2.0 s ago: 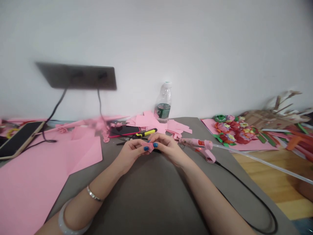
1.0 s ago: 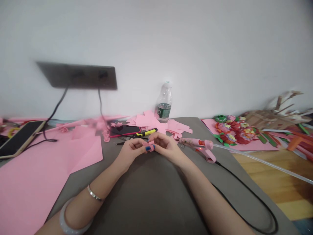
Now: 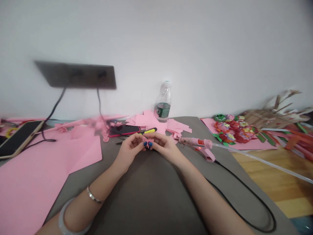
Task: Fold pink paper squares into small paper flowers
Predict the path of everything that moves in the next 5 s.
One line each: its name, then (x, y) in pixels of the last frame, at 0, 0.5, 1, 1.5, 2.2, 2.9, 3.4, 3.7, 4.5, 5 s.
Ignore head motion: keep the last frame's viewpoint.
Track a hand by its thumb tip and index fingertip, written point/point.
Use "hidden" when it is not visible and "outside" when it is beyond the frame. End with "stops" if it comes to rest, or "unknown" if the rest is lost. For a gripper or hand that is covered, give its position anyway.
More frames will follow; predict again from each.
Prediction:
left hand: (148, 142)/(146, 141) (147, 141)/(145, 139) (149, 144)/(148, 135) (148, 143)/(145, 133) (149, 144)/(146, 138) (147, 141)/(143, 142) (147, 142)/(146, 141) (148, 143)/(146, 142) (147, 141)/(146, 142) (147, 141)/(148, 138)
right hand: (148, 143)/(142, 137) (148, 143)/(147, 138) (148, 142)/(148, 136) (148, 141)/(147, 135) (149, 142)/(149, 137) (149, 143)/(150, 139) (149, 141)/(148, 139) (148, 140)/(150, 140) (150, 141)/(150, 140) (151, 141)/(149, 145)

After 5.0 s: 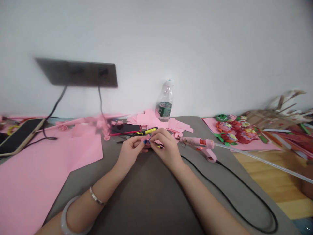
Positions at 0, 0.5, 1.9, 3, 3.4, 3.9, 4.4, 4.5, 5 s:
small folded pink paper square: (146, 139) (147, 140) (147, 145) (151, 146) (151, 147) (147, 141) (146, 139) stops
left hand: (149, 140)/(149, 137) (148, 140)/(149, 139) (147, 139)/(148, 144) (151, 143)/(150, 150) (153, 144)/(149, 150) (147, 138)/(147, 144) stops

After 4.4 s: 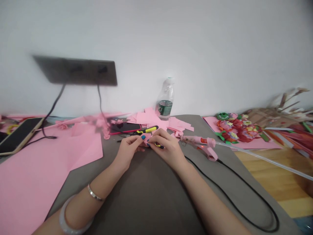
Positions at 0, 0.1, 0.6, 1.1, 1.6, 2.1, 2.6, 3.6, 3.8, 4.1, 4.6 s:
left hand: (147, 136)/(147, 141) (147, 136)/(148, 141) (147, 138)/(148, 141) (147, 140)/(147, 144) (148, 140)/(145, 144) (148, 139)/(149, 143) (148, 139)/(148, 143) (148, 139)/(148, 140) (147, 138)/(146, 141) (149, 139)/(145, 141) (151, 144)/(147, 146)
right hand: (150, 141)/(149, 145) (151, 140)/(150, 144) (149, 140)/(151, 141) (149, 140)/(153, 139) (147, 142)/(151, 143) (149, 140)/(152, 143) (147, 141)/(152, 145) (149, 137)/(152, 140) (149, 139)/(154, 141) (149, 139)/(153, 141) (149, 140)/(151, 143)

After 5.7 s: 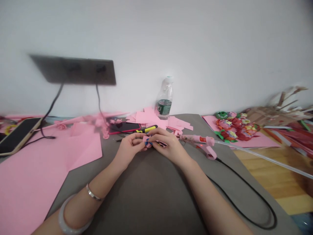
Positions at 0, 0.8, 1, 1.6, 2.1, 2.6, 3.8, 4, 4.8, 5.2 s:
right hand: (152, 141)/(147, 144) (153, 134)/(152, 133) (148, 138)/(151, 139) (150, 138)/(151, 141) (151, 140)/(152, 141) (150, 136)/(151, 138) (147, 139)/(152, 142) (147, 140)/(152, 142) (148, 137)/(152, 140) (147, 139)/(150, 140)

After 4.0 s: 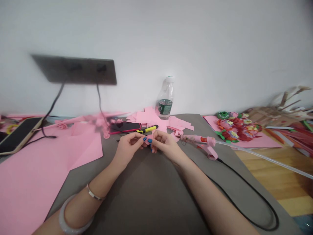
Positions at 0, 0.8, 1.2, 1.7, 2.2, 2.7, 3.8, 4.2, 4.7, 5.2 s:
right hand: (147, 139)/(153, 141) (149, 137)/(152, 140) (147, 138)/(151, 140) (149, 136)/(150, 138) (149, 137)/(150, 140) (149, 137)/(150, 136) (152, 135)/(152, 134) (151, 136)/(151, 135) stops

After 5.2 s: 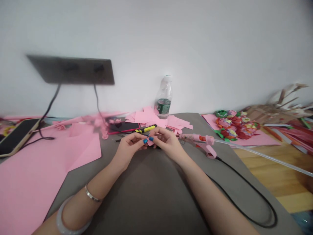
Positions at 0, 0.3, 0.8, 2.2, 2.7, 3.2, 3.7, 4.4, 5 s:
small folded pink paper square: (150, 142) (149, 142) (148, 143) (146, 140) (145, 139) (146, 136) (147, 138) (146, 141) (145, 139)
left hand: (148, 139)/(147, 139) (148, 139)/(147, 139) (148, 139)/(140, 136) (147, 138)/(148, 138) (145, 136)/(146, 137) stops
right hand: (149, 137)/(150, 137) (149, 137)/(150, 137) (147, 137)/(148, 137) (150, 139)/(146, 143) (148, 142)/(145, 144) (148, 135)/(149, 138) stops

